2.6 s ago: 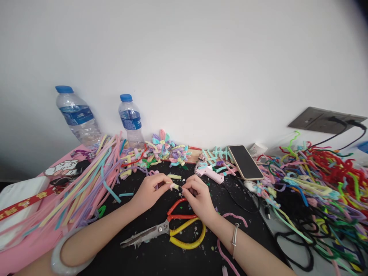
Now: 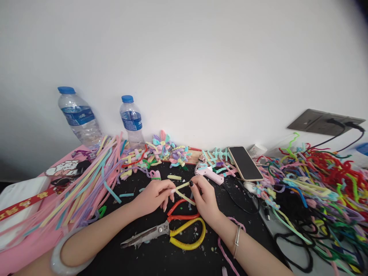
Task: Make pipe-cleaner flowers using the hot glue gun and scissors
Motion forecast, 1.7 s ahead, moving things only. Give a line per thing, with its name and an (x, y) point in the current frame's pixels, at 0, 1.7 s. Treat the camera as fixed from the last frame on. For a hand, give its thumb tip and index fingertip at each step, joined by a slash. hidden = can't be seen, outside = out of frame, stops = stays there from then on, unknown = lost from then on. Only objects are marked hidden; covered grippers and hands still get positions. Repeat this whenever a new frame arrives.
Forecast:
pale yellow pipe cleaner: (179, 190) (169, 173)
left hand: (175, 189)/(174, 197) (164, 174)/(166, 181)
right hand: (194, 183)/(190, 188) (201, 178)/(200, 174)

